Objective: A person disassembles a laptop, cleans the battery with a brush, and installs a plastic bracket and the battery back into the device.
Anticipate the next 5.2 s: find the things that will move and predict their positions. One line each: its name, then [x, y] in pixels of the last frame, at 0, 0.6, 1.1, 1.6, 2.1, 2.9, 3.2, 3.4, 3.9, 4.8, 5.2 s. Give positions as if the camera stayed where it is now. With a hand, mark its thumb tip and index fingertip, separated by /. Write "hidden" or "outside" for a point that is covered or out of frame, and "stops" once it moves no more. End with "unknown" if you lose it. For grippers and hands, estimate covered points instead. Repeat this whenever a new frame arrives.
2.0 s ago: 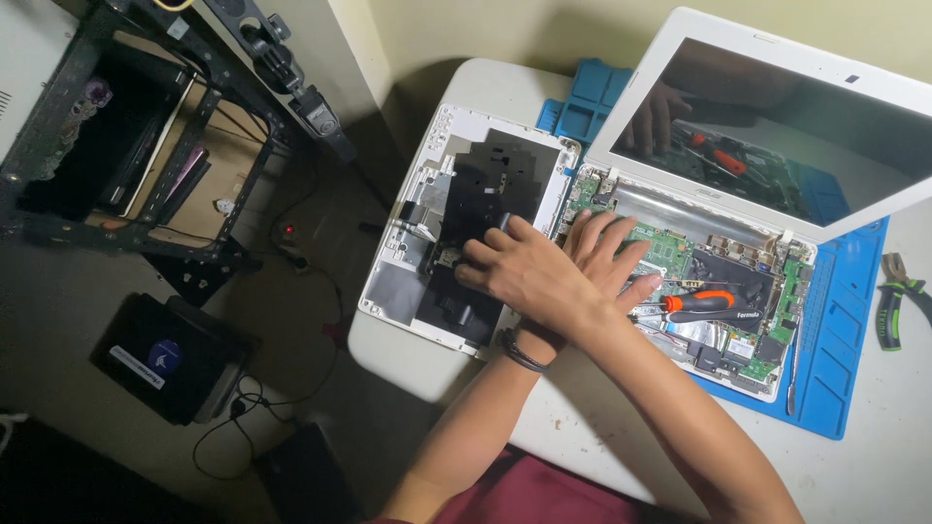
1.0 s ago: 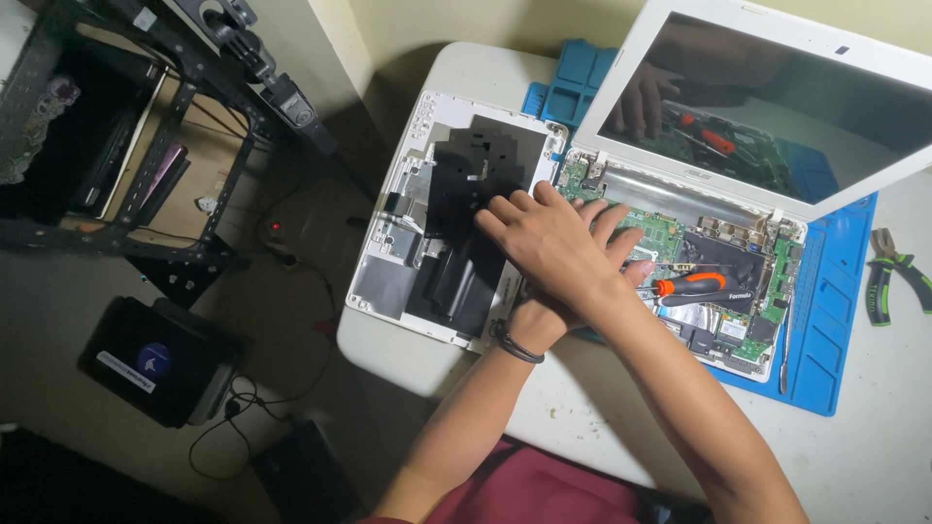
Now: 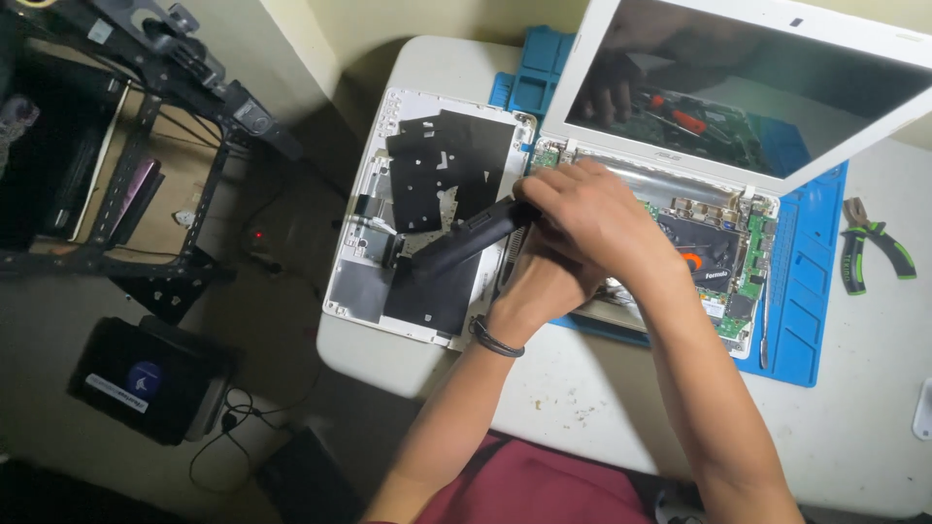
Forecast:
black laptop battery: [478, 233] [634, 207] [646, 185] [604, 213] [593, 225] [612, 242] [618, 244] [623, 248] [610, 245] stops
white and gray toothbrush: [665, 284] [665, 284] [665, 284] [683, 282] [676, 288] [697, 206] [688, 208] [742, 178] [712, 213] [720, 191] [708, 217]
left hand: [609, 250]/[601, 224] [641, 225]/[640, 209] [625, 169]/[623, 166] [587, 161]/[616, 177] [586, 170]/[624, 194] [613, 189]/[648, 184] [599, 179]/[663, 199] [607, 188]/[664, 202] [616, 192]/[646, 185] [619, 193]/[649, 187] [601, 191]/[625, 211]
right hand: [541, 232]/[538, 200] [669, 227]/[678, 195] [748, 221]/[747, 221] [700, 296]/[715, 276] [736, 299]/[711, 292] [729, 211]/[718, 212] [721, 212]/[711, 213] [777, 194]/[754, 193] [746, 218]/[740, 220] [752, 209]/[750, 215] [746, 218]/[738, 219]

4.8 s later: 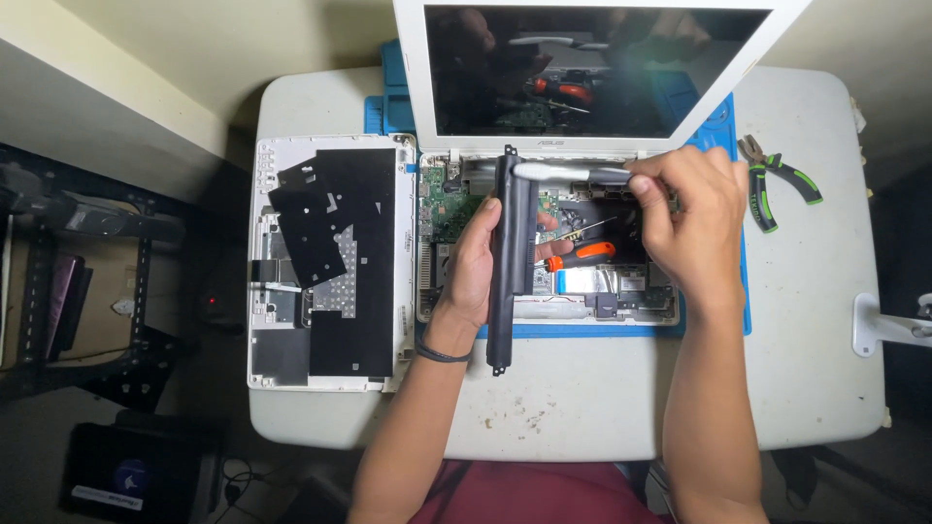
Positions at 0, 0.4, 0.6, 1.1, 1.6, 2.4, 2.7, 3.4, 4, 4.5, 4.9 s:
black laptop battery: [508, 256] [507, 253] [498, 247] [494, 242] [495, 244] [511, 266] [514, 271] [511, 267] stops
white and gray toothbrush: [590, 175] [582, 206] [586, 206] [580, 214] [575, 233] [563, 213] [578, 179] [597, 156] [565, 192] [557, 227] [575, 225]
left hand: [498, 199]/[528, 183] [484, 198]/[515, 211] [467, 191]/[498, 202] [460, 193]/[487, 185] [458, 194]/[487, 188] [460, 193]/[544, 208] [494, 208]/[546, 223] [491, 226]/[554, 179] [474, 201]/[511, 192] [477, 194]/[489, 172] [482, 194]/[487, 197]
right hand: [628, 185]/[628, 190] [620, 198]/[615, 199] [627, 198]/[627, 201] [631, 203]/[621, 214] [620, 217]/[615, 227] [596, 204]/[592, 206] [617, 182]/[611, 181] [650, 170]/[639, 180] [606, 195]/[606, 193] [597, 218]/[594, 215] [624, 211]/[615, 221]

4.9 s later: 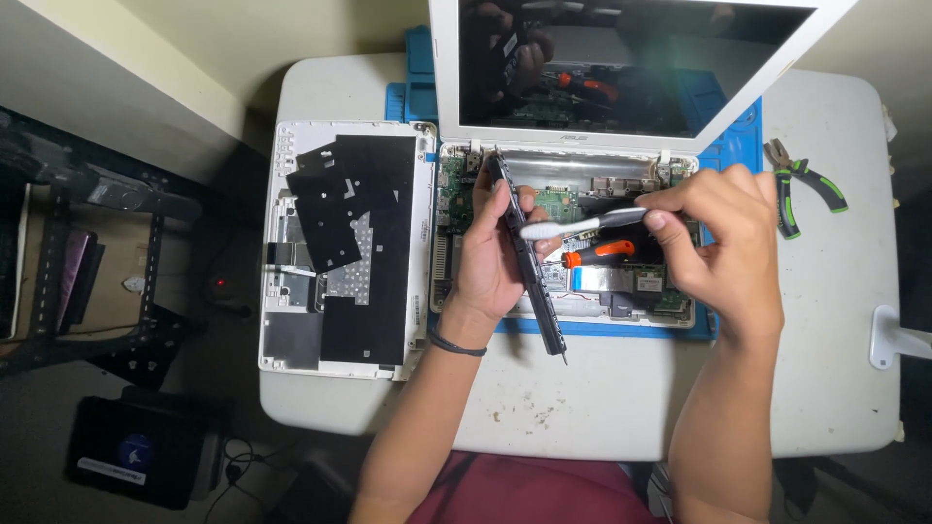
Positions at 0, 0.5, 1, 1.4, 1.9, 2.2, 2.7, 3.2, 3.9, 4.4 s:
black laptop battery: [527, 255] [522, 245] [519, 245] [519, 246] [503, 234] [506, 234] [511, 236] [549, 260] [529, 272] [494, 252]
white and gray toothbrush: [600, 221] [608, 217] [607, 218] [605, 230] [585, 254] [585, 259] [611, 236] [628, 164] [594, 197] [574, 239]
left hand: [504, 186]/[509, 189] [523, 200]/[489, 141] [522, 201]/[489, 141] [519, 201]/[490, 145] [493, 188]/[451, 142] [497, 189]/[453, 141] [506, 191]/[459, 139] [530, 198]/[542, 155] [532, 217]/[555, 157] [452, 188]/[489, 143]
right hand: [650, 209]/[640, 219] [664, 205]/[651, 215] [656, 209]/[645, 218] [651, 217]/[646, 228] [629, 235]/[622, 245] [626, 242]/[619, 249] [657, 223]/[648, 226] [684, 174]/[675, 181] [643, 196]/[634, 205] [621, 226]/[612, 233]

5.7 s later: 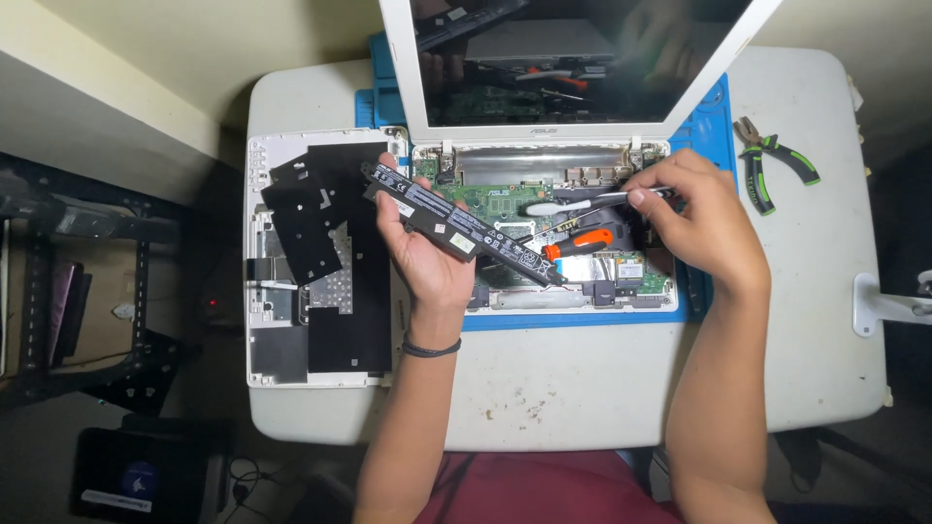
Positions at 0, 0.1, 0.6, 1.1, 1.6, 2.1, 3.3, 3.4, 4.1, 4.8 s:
black laptop battery: [462, 229] [464, 224] [503, 206] [564, 167] [530, 164] [533, 162] [522, 164] stops
white and gray toothbrush: [597, 199] [589, 214] [584, 216] stops
left hand: [384, 195]/[385, 158] [383, 193]/[387, 161] [415, 180]/[430, 160] [495, 175]/[476, 130] [467, 170]/[452, 141] [472, 169]/[457, 142] [466, 173]/[458, 149] stops
right hand: [636, 192]/[628, 191] [620, 207]/[619, 208] [598, 206]/[575, 187] [652, 166]/[645, 156] [611, 151]/[603, 140] [603, 150]/[595, 141] [597, 167]/[586, 145] [594, 164]/[585, 145] [594, 163]/[594, 143] [591, 159]/[594, 147]

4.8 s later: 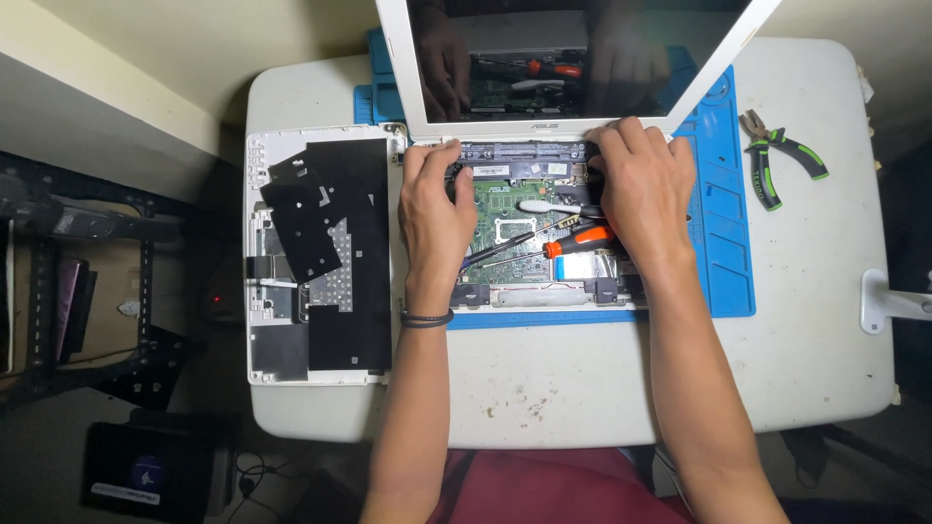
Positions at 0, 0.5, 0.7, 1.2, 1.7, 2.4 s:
right hand: [592, 153]/[596, 141] [605, 146]/[612, 131] [595, 150]/[598, 135] [591, 152]/[590, 142] [572, 173]/[560, 164] [660, 154]/[626, 149]

